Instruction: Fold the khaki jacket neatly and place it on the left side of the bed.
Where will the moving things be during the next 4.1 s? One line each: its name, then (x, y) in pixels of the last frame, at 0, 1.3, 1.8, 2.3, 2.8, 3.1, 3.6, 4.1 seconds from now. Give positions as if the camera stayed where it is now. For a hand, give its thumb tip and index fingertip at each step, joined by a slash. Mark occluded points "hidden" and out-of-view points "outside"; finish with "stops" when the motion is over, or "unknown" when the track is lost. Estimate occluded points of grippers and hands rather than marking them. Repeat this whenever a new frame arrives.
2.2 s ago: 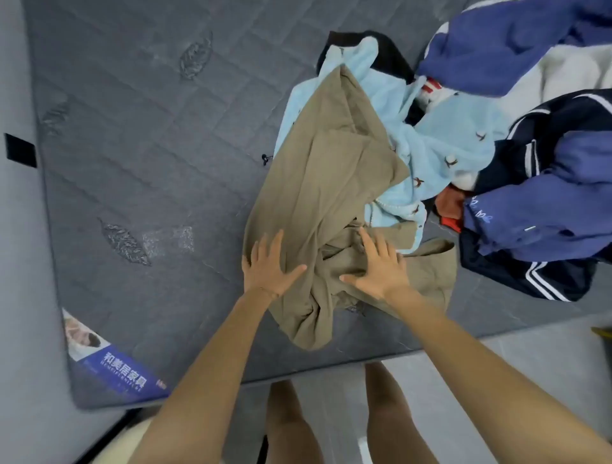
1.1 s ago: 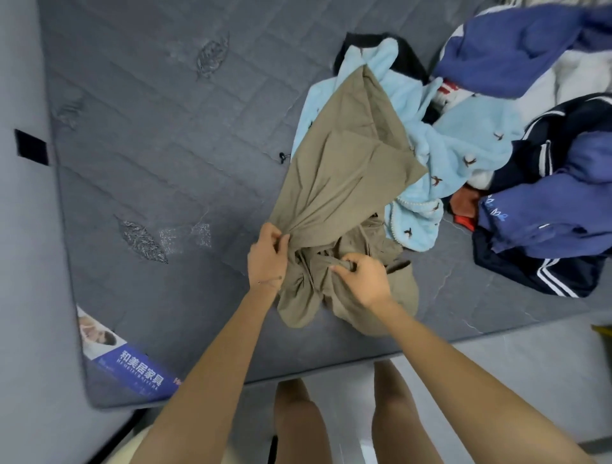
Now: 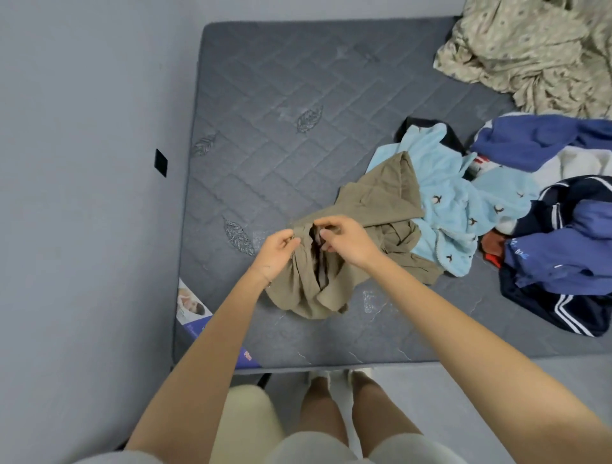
khaki jacket: (344, 234) (339, 212) (325, 204) (294, 151) (272, 158) (308, 175) (426, 203) (492, 284)
left hand: (297, 242)/(299, 248) (315, 200)/(318, 215) (304, 126)/(311, 121) outside outside outside unknown
right hand: (323, 232)/(315, 223) (346, 124)/(363, 142) (363, 131)/(372, 152) (348, 88)/(327, 99) (357, 40)/(340, 61) (403, 3)/(412, 59) outside unknown

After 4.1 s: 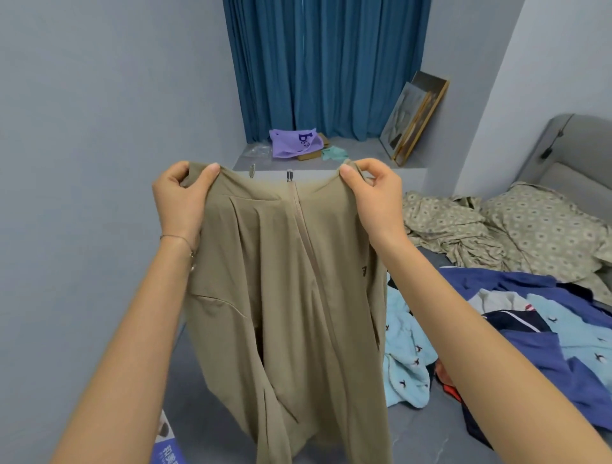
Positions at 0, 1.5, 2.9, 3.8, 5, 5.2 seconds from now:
khaki jacket: (292, 316) (306, 347) (300, 353) (298, 359) (297, 352) (301, 355)
left hand: (217, 165)/(204, 190) (278, 328)/(265, 315) (273, 375)/(254, 368) (256, 366)/(257, 362) (260, 347)/(241, 342) (289, 348)/(282, 337)
right hand: (344, 168)/(344, 180) (316, 316)/(327, 304) (281, 372)/(292, 352) (288, 366)/(295, 348) (335, 336)/(345, 321) (343, 331)/(364, 323)

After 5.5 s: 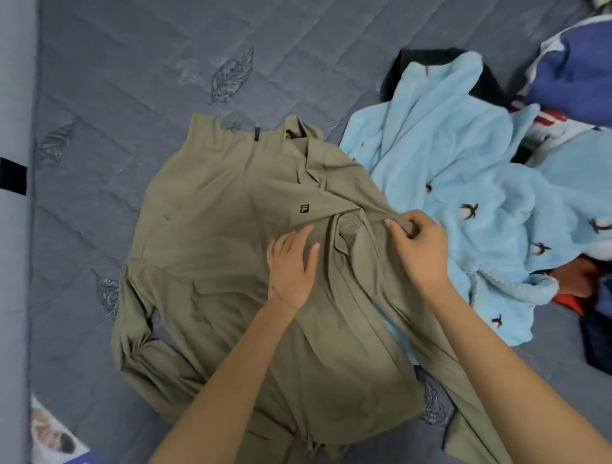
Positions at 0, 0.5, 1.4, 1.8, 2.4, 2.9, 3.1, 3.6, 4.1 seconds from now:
khaki jacket: (277, 282) (300, 268) (301, 272) (292, 281) (285, 293) (296, 331) (297, 339) (295, 321) (276, 348)
left hand: (315, 242)/(310, 226) (374, 170)/(373, 174) (365, 235)/(347, 208) (293, 335)/(268, 307) (233, 403)/(192, 417) outside outside (253, 463)/(222, 459) outside
right hand: (390, 220)/(396, 228) (403, 254)/(410, 258) (419, 203)/(426, 174) (363, 332)/(361, 294) (383, 374)/(405, 398) (426, 415)/(445, 452) (436, 429)/(439, 435) (418, 433)/(427, 442) (405, 442)/(412, 454)

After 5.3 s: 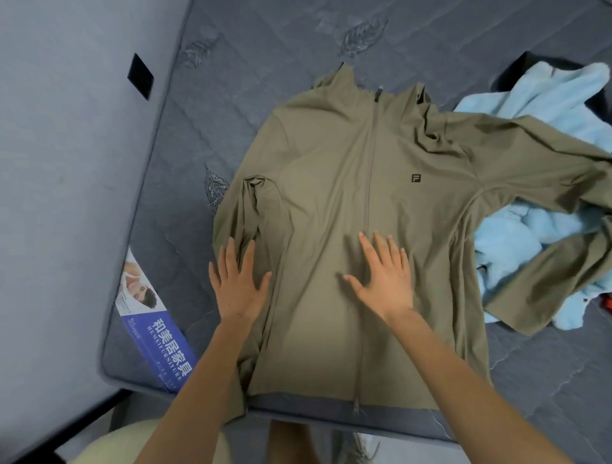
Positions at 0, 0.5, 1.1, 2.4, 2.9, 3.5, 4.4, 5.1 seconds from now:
khaki jacket: (363, 239) (358, 226) (346, 202) (298, 204) (269, 212) (276, 212) (355, 214) (367, 225)
left hand: (268, 272)/(249, 242) (233, 196)/(227, 189) (217, 171)/(221, 177) (113, 235)/(106, 242) (83, 239)/(73, 238) (72, 277)/(63, 295) (278, 162)/(279, 163) (273, 180)/(273, 171)
right hand: (346, 276)/(363, 234) (299, 213)/(316, 175) (244, 155)/(246, 137) (182, 165)/(183, 160) (128, 202)/(129, 194) (123, 189)/(121, 192) (272, 163)/(276, 154) (436, 180)/(430, 174)

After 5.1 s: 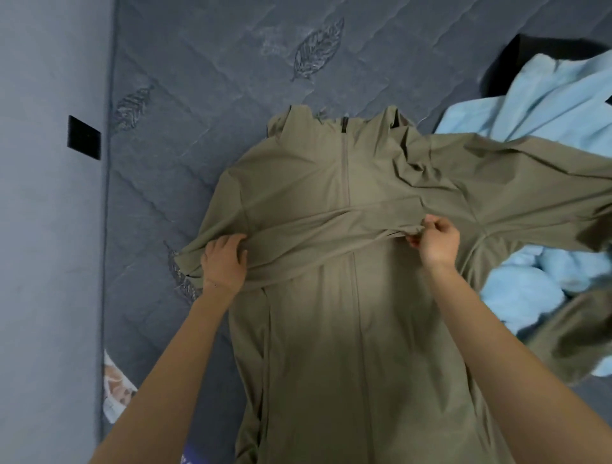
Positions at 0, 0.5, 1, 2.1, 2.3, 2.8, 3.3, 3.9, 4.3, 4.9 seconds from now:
khaki jacket: (354, 292) (355, 287) (361, 278) (355, 269) (355, 269) (358, 272) (378, 275) (452, 266) (465, 267) (504, 269)
left hand: (241, 251)/(241, 238) (257, 228)/(258, 229) (266, 220)/(256, 220) (221, 179)/(209, 202) (247, 185)/(241, 174) (308, 217)/(293, 181) (379, 209)/(392, 163) (597, 163)/(588, 172) (564, 131)/(564, 145) (544, 132)/(555, 147)
right hand: (427, 221)/(418, 219) (334, 219)/(338, 199) (403, 197)/(427, 207) (428, 189)/(435, 189) (431, 185)/(438, 187) (396, 214)/(406, 189) (489, 186)/(494, 160) outside outside outside

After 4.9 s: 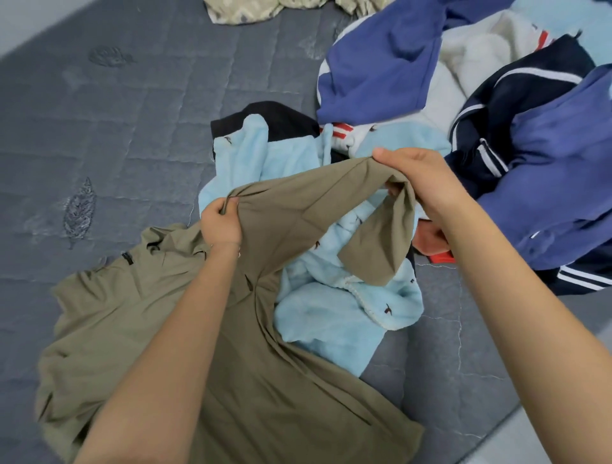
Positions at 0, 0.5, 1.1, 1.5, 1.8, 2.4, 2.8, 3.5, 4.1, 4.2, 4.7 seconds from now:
khaki jacket: (215, 344) (231, 348) (248, 348) (245, 350) (245, 352) (240, 348) (225, 365) (235, 362) (250, 354) (256, 356) (256, 356)
left hand: (231, 200)/(229, 215) (380, 173)/(378, 178) (396, 176)/(401, 176) (419, 203)/(431, 201) (471, 225)/(461, 238) (429, 188)/(431, 188) (343, 238)/(346, 223) (4, 382)/(31, 371) (67, 400)/(53, 381) (99, 395)/(94, 372) (154, 450)/(145, 417)
right hand: (370, 152)/(383, 176) (396, 185)/(405, 182) (463, 202)/(473, 200) (473, 225)/(471, 234) (477, 240)/(478, 239) (493, 203)/(492, 227) (338, 213)/(333, 250) (217, 283)/(211, 259) (183, 308)/(180, 282) (184, 323)/(178, 294) (206, 418)/(208, 370)

